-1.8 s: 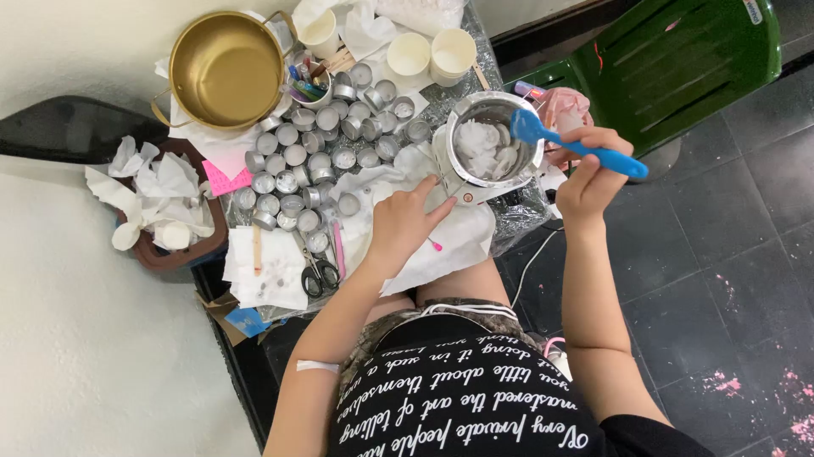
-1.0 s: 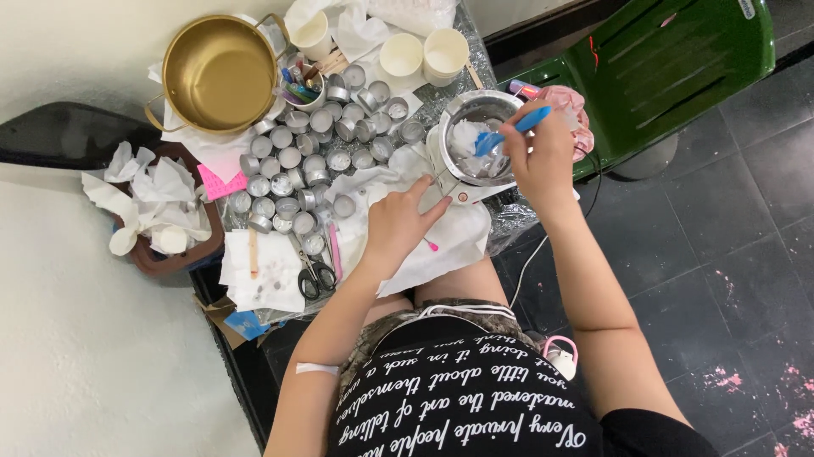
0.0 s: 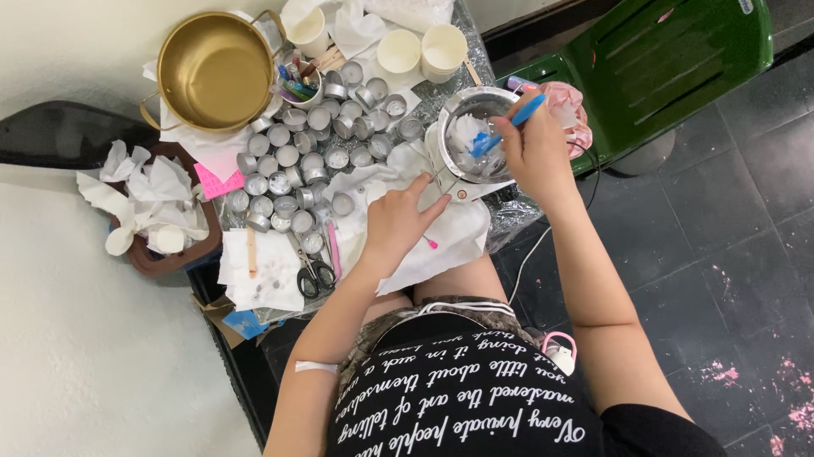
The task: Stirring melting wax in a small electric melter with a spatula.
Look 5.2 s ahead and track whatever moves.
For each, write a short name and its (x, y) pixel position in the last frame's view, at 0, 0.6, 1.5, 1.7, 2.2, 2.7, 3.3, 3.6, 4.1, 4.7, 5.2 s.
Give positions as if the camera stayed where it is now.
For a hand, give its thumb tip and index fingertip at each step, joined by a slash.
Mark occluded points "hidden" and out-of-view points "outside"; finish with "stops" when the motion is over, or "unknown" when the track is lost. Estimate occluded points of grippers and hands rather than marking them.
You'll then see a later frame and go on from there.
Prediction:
blue silicone spatula: (507, 124) (567, 127) (573, 137) (578, 144) (565, 148) (502, 151) (559, 136) (549, 136) (565, 137) stops
right hand: (499, 122)/(513, 120) (573, 118)/(571, 113) (588, 125)/(581, 126) (609, 136)/(596, 136) (610, 144)/(595, 142) (510, 150)/(508, 146) (576, 130)/(573, 125) (557, 130)/(561, 126) (586, 124)/(580, 123) (574, 117)/(576, 111) (580, 117)/(576, 116)

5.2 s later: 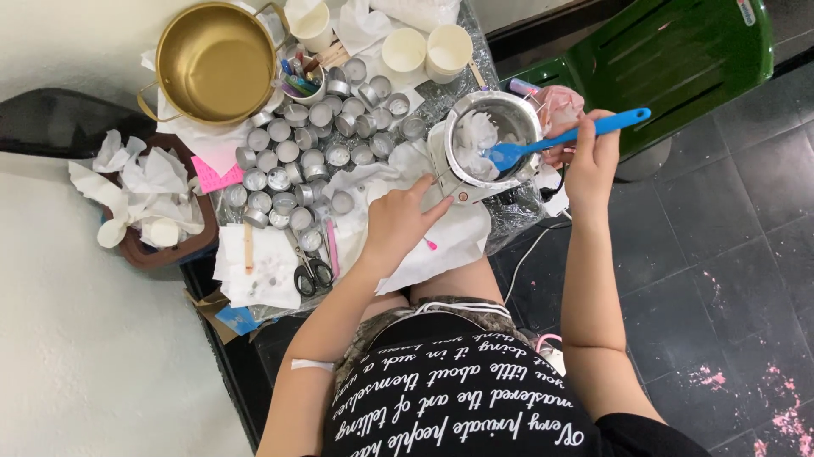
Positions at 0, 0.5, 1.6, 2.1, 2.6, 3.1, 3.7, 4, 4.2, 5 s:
blue silicone spatula: (566, 137) (571, 123) (593, 141) (548, 129) (548, 142) (567, 139) (539, 140) (546, 148) (541, 156) (565, 133)
right hand: (586, 121)/(581, 119) (599, 113)/(598, 108) (624, 137)/(623, 130) (559, 127)/(567, 117) (544, 140)/(554, 135) (579, 131)/(582, 130) (552, 144)/(559, 134) (552, 151)/(560, 143) (539, 157)/(547, 151) (577, 123)/(579, 122)

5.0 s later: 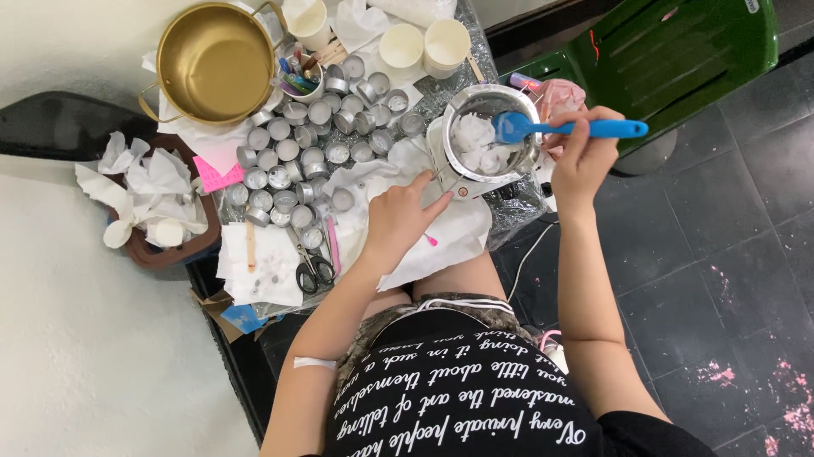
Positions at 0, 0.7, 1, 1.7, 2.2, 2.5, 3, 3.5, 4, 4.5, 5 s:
blue silicone spatula: (566, 128) (523, 126) (543, 127) (572, 124) (532, 141) (524, 133) (529, 123) (515, 127) (608, 145) (561, 167) (586, 156)
right hand: (578, 118)/(580, 117) (529, 116)/(522, 120) (539, 121)/(534, 121) (587, 115)/(585, 113) (543, 139)/(542, 133) (525, 131)/(528, 128) (536, 117)/(536, 114) (515, 122)/(516, 118) (624, 138)/(624, 131) (574, 167)/(578, 160) (602, 157)/(604, 148)

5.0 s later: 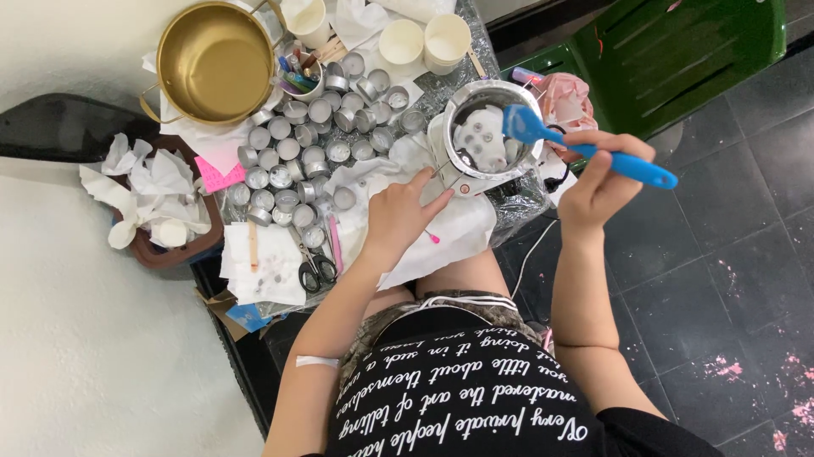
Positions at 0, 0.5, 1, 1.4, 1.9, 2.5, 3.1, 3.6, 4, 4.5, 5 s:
blue silicone spatula: (585, 150) (567, 148) (584, 136) (551, 133) (551, 127) (538, 145) (522, 157) (563, 129) (590, 136) (554, 113) (533, 111)
right hand: (602, 151)/(604, 142) (568, 138)/(570, 135) (591, 130)/(597, 123) (558, 127)/(559, 127) (556, 121)/(556, 121) (543, 142)/(550, 143) (524, 163)/(527, 163) (578, 122)/(577, 120) (607, 128)/(605, 124) (554, 104)/(554, 99) (526, 98)/(531, 99)

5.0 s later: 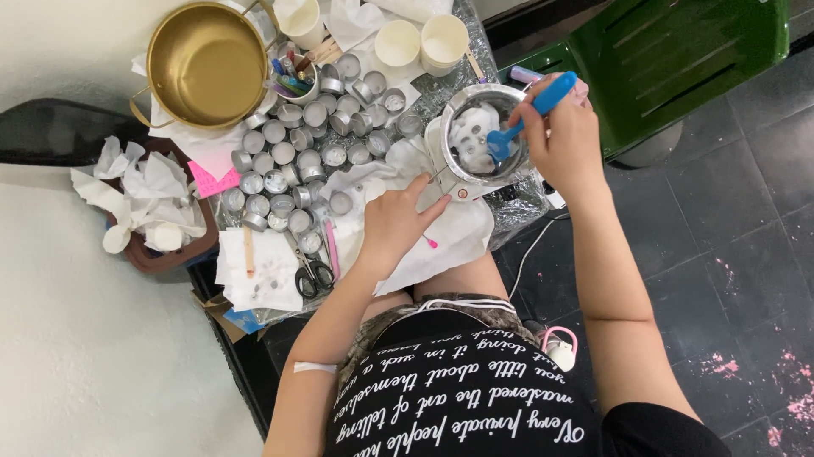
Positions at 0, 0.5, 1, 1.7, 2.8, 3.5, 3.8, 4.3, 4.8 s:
blue silicone spatula: (529, 116) (597, 106) (524, 116) (589, 111) (553, 105) (517, 107) (541, 103) (573, 104) (542, 113)
right hand: (522, 103)/(527, 104) (610, 86)/(604, 90) (515, 104)/(519, 109) (611, 88)/(608, 88) (548, 82)/(547, 88) (509, 92)/(514, 96) (535, 92)/(536, 92) (578, 90)/(576, 93) (543, 93)/(541, 99)

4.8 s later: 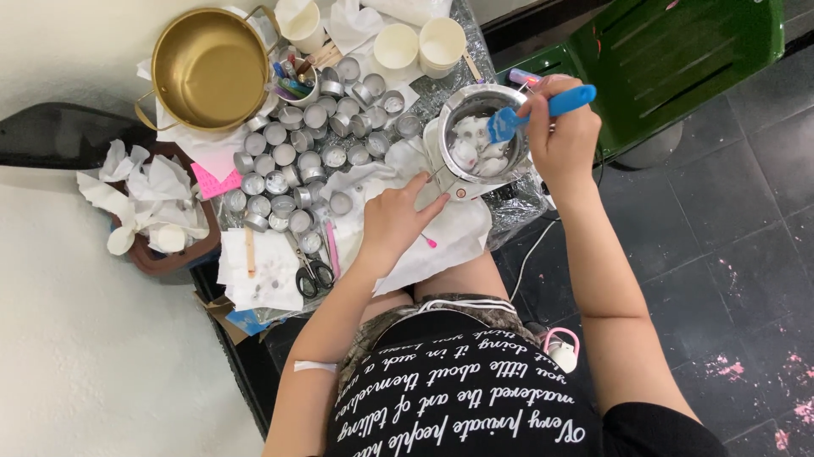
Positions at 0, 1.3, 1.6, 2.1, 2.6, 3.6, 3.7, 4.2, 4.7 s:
blue silicone spatula: (538, 112) (574, 93) (538, 107) (524, 105) (527, 115) (511, 129) (515, 127) (522, 141) (552, 99)
right hand: (538, 92)/(537, 98) (573, 75)/(577, 78) (527, 91)/(538, 93) (513, 86)/(527, 89) (529, 95)/(529, 102) (513, 118)/(511, 119) (518, 114)/(514, 115) (531, 135)/(524, 135) (549, 92)/(552, 88)

